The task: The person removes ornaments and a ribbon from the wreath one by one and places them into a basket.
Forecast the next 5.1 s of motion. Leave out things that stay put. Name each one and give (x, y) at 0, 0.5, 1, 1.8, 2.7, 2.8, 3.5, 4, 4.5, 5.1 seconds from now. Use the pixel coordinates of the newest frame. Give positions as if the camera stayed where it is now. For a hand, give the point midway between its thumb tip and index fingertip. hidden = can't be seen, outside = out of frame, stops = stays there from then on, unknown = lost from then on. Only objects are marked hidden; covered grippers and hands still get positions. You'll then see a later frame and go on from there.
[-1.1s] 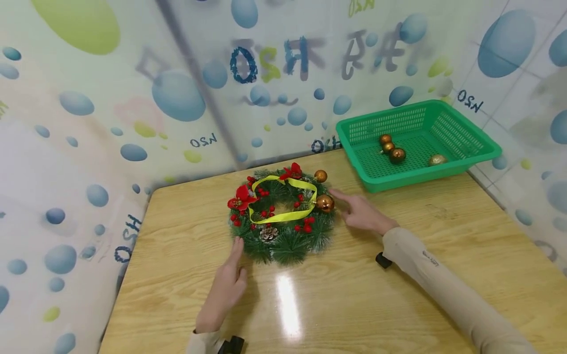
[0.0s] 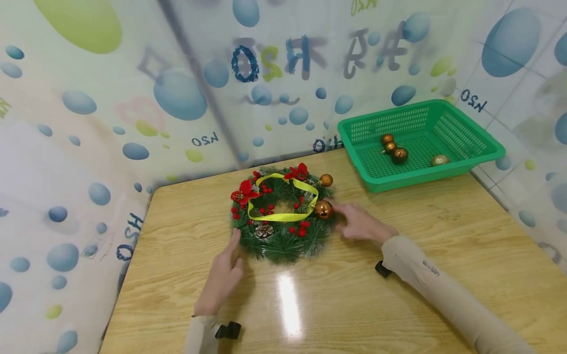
large shiny copper bauble: (323, 209) (322, 215) (317, 225) (308, 236) (300, 243) (300, 243) (300, 242) (300, 241) (300, 236) (295, 226)
small orange-gold bauble: (326, 180) (329, 185) (330, 194) (332, 205) (331, 216) stops
yellow ribbon: (282, 216) (280, 219) (276, 222) (271, 226) (266, 227) (266, 227) (263, 223) stops
left hand: (235, 244) (233, 240) (229, 238) (225, 230) (224, 223) (223, 223) (230, 243) stops
right hand: (328, 214) (327, 223) (324, 232) (319, 245) (313, 255) (312, 254) (315, 230) (295, 241) (294, 238) (288, 226)

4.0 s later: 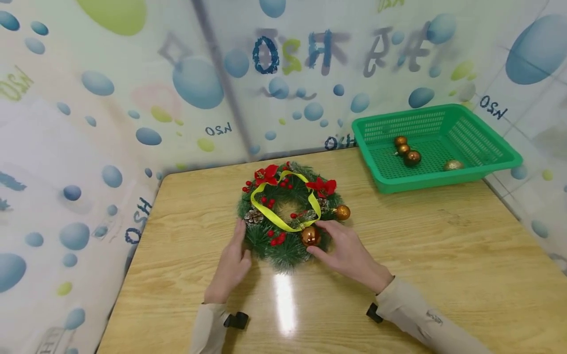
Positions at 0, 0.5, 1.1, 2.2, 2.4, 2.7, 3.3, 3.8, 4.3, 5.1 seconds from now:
large shiny copper bauble: (311, 236) (311, 232) (307, 221) (300, 205) (306, 198) (317, 190) (334, 179) (353, 168) (377, 159) (411, 146)
right hand: (306, 236) (305, 233) (300, 221) (295, 204) (300, 198) (312, 190) (329, 178) (349, 167) (374, 158) (408, 143)

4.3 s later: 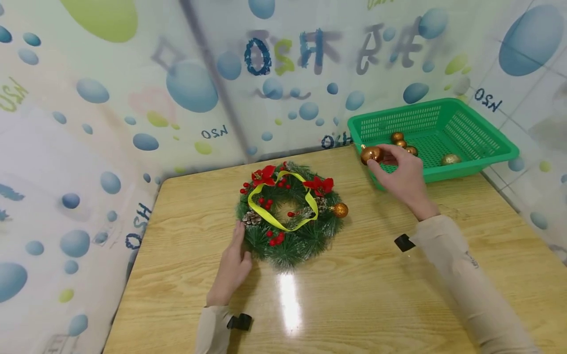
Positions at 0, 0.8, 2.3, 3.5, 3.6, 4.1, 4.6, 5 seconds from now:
large shiny copper bauble: (371, 156) (406, 142) (421, 146) hidden hidden (433, 164) stops
right hand: (368, 155) (403, 139) (426, 127) (401, 138) (397, 139) (382, 152) (370, 160) (357, 172)

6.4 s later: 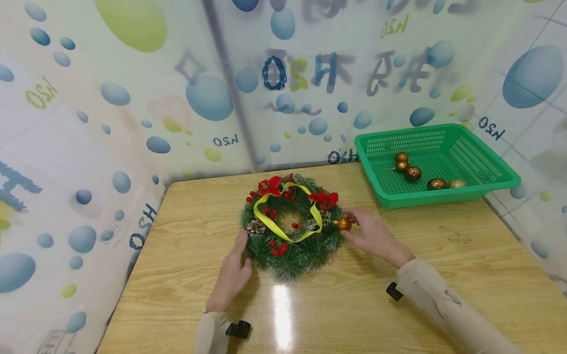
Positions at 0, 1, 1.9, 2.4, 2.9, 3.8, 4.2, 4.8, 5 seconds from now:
small orange-gold bauble: (345, 224) (343, 214) (361, 199) (378, 185) (393, 175) (423, 165) (430, 161) (406, 183) (406, 183)
right hand: (338, 221) (336, 215) (356, 198) (373, 186) (389, 174) (420, 163) (427, 160) (431, 158) (432, 158)

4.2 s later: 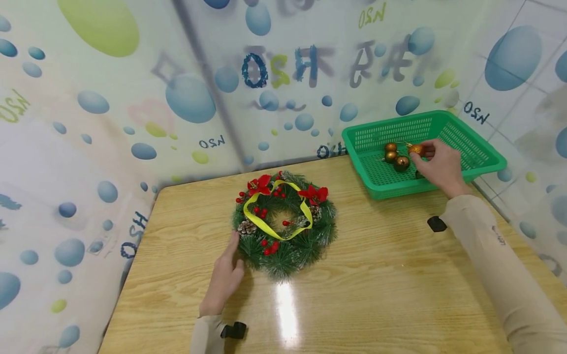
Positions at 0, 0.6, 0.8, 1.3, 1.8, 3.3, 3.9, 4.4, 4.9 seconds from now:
small orange-gold bauble: (416, 150) (394, 174) stops
right hand: (413, 149) (417, 147) (418, 147) (395, 153) (370, 160) (291, 185) (266, 206) (256, 222) (253, 224)

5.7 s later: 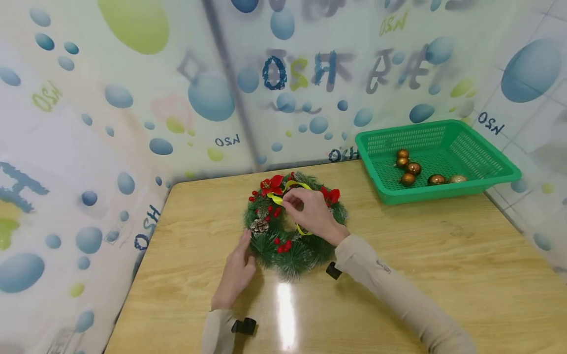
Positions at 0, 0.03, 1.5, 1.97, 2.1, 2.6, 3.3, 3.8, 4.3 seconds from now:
yellow ribbon: (281, 201) (281, 200) (358, 152) (375, 143) (382, 141) (410, 134) (441, 131) (463, 130) (471, 142)
right hand: (278, 204) (279, 202) (358, 152) (379, 145) (385, 144) (413, 134) (444, 133) (469, 130) (481, 145)

